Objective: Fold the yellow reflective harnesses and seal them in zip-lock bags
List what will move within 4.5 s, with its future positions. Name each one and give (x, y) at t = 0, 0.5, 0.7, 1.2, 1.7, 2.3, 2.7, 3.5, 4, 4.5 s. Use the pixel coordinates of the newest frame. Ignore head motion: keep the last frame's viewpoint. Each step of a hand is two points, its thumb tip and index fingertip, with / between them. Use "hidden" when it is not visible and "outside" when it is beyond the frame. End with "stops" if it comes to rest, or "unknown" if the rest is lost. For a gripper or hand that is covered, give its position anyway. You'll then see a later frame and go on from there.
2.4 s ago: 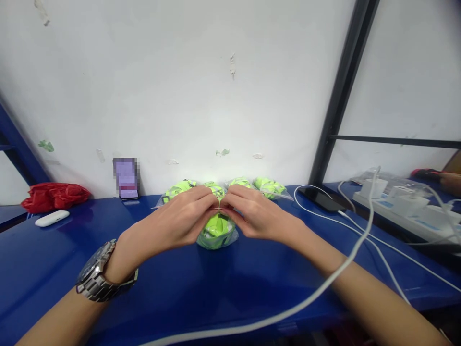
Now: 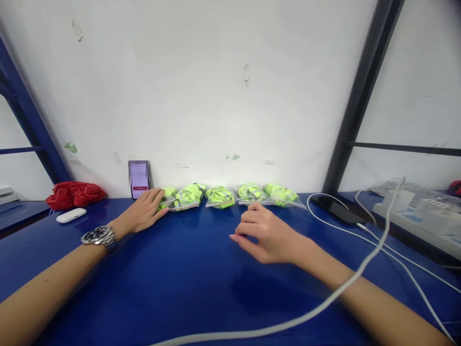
yellow reflective harness with black buckle: (189, 196) (189, 196) (196, 194) (215, 215) (219, 221) (223, 224) (220, 224) (221, 209) (244, 210) (238, 222)
clear zip-lock bag: (188, 198) (188, 198) (196, 195) (219, 220) (221, 226) (224, 228) (223, 228) (218, 209) (239, 212) (236, 223)
left hand: (168, 209)/(167, 194) (187, 207)/(189, 207) (188, 208)/(193, 210) (232, 223)/(224, 232) (234, 237)/(226, 249) (210, 216)/(207, 223) (218, 238)/(209, 246) (196, 198)/(191, 206) (217, 222)/(214, 217) (219, 240)/(220, 221)
right hand: (235, 238)/(241, 242) (236, 238)/(243, 242) (236, 241)/(245, 245) (230, 226)/(236, 238) (230, 232)/(236, 248) (245, 227)/(255, 236) (249, 224)/(255, 233) (252, 200)/(245, 212) (270, 190)/(276, 209) (260, 198)/(271, 215)

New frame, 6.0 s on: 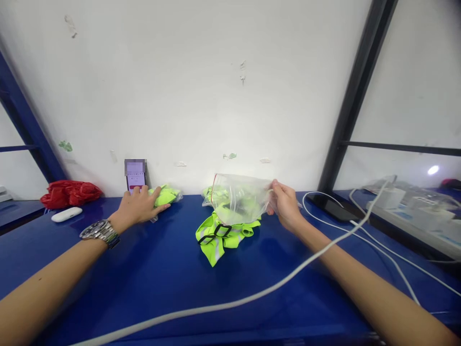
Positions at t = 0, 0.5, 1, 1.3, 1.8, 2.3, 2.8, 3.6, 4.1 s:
yellow reflective harness with black buckle: (225, 232) (225, 232) (225, 232) (227, 226) (237, 212) (247, 177) (222, 189) (218, 209) (220, 213)
clear zip-lock bag: (241, 199) (238, 200) (216, 183) (174, 207) stops
left hand: (168, 205)/(160, 188) (173, 187)/(161, 181) (202, 179)/(198, 179) (171, 181)/(166, 185) (241, 237)/(232, 191) (202, 168)/(205, 164) (215, 170)/(213, 165) (228, 244)/(229, 237) (222, 250)/(224, 242)
right hand: (272, 178)/(268, 189) (271, 178)/(263, 186) (264, 181)/(259, 176) (249, 196)/(244, 195) (253, 196)/(255, 195) (285, 171)/(293, 171) (242, 217)/(236, 224) (233, 247)/(229, 234) (231, 255)/(225, 236)

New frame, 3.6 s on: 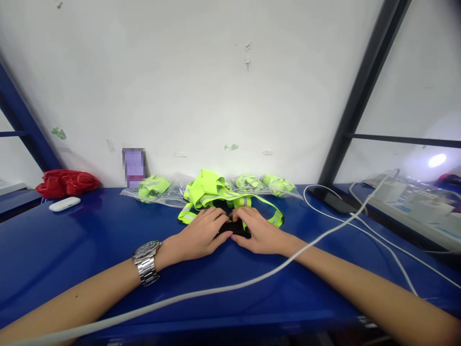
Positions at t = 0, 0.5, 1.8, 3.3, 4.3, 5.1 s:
yellow reflective harness with black buckle: (220, 200) (222, 204) (222, 206) (224, 205) (226, 207) (242, 184)
left hand: (231, 234)/(231, 227) (225, 240)/(227, 232) (222, 237)/(222, 210) (222, 230)/(222, 204) (243, 217)/(250, 225) (232, 158)/(235, 163)
right hand: (235, 237)/(232, 224) (234, 245)/(227, 227) (238, 241)/(232, 211) (252, 231)/(243, 207) (245, 220)/(240, 199) (254, 197)/(232, 182)

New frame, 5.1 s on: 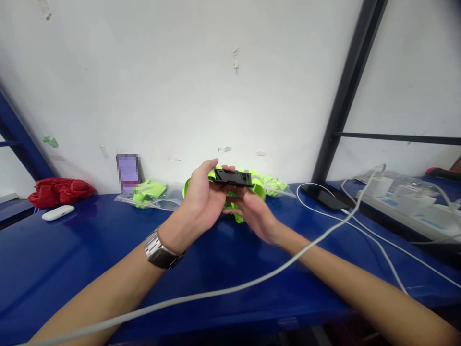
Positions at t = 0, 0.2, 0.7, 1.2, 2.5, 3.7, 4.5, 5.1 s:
yellow reflective harness with black buckle: (230, 186) (236, 194) (228, 128) (228, 173) (228, 165) (229, 193) (231, 202) (235, 202)
left hand: (220, 162)/(222, 166) (229, 157)/(229, 158) (222, 74)/(216, 66) (218, 121)/(214, 119) (210, 125)/(204, 124) (219, 194)/(217, 194) (206, 233)/(221, 227) (239, 246)/(235, 236)
right hand: (240, 199)/(221, 185) (267, 157)/(252, 161) (238, 78)/(244, 77) (232, 118)/(231, 123) unknown

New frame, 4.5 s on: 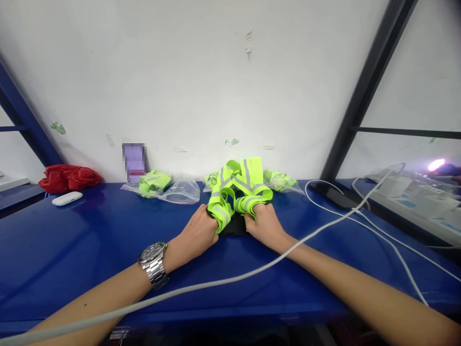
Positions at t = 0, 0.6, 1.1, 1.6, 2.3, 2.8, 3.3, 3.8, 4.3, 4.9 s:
yellow reflective harness with black buckle: (238, 194) (243, 195) (242, 194) (245, 193) (248, 193) (241, 192) (244, 193) (242, 194) (238, 197) (231, 199)
left hand: (211, 225)/(227, 219) (246, 239)/(241, 229) (245, 240)/(237, 222) (243, 241)/(233, 223) (240, 234)/(234, 239) (240, 237)/(236, 240) (238, 244)/(239, 241) (235, 242)/(240, 229) (229, 233)/(231, 224) (209, 226)/(225, 228)
right hand: (250, 215)/(246, 217) (244, 212)/(245, 218) (235, 221)/(230, 214) (241, 214)/(234, 203) (248, 209)/(252, 223) (239, 229)/(239, 236) (236, 236)/(241, 236) (243, 237)/(244, 237) (242, 238)/(230, 228) (241, 223)/(241, 231)

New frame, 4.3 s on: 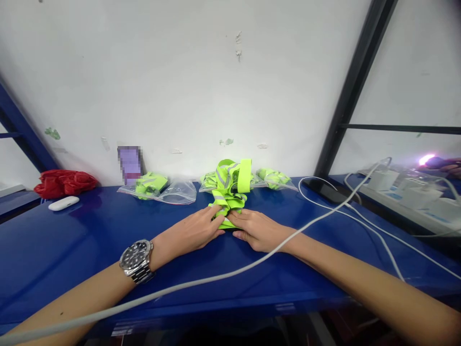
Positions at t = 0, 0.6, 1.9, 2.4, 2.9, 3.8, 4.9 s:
yellow reflective harness with black buckle: (231, 195) (225, 198) (213, 199) (219, 204) (221, 205) (218, 201) (223, 224)
left hand: (223, 230)/(225, 221) (204, 224)/(219, 226) (223, 241)/(222, 227) (216, 229)/(214, 230) (211, 215)/(208, 216) (216, 226)/(212, 213) (214, 212)/(212, 224)
right hand: (235, 234)/(224, 225) (234, 220)/(235, 228) (225, 227)/(225, 221) (232, 224)/(238, 232) (221, 212)/(237, 220) (222, 230)/(221, 215) (230, 213)/(241, 230)

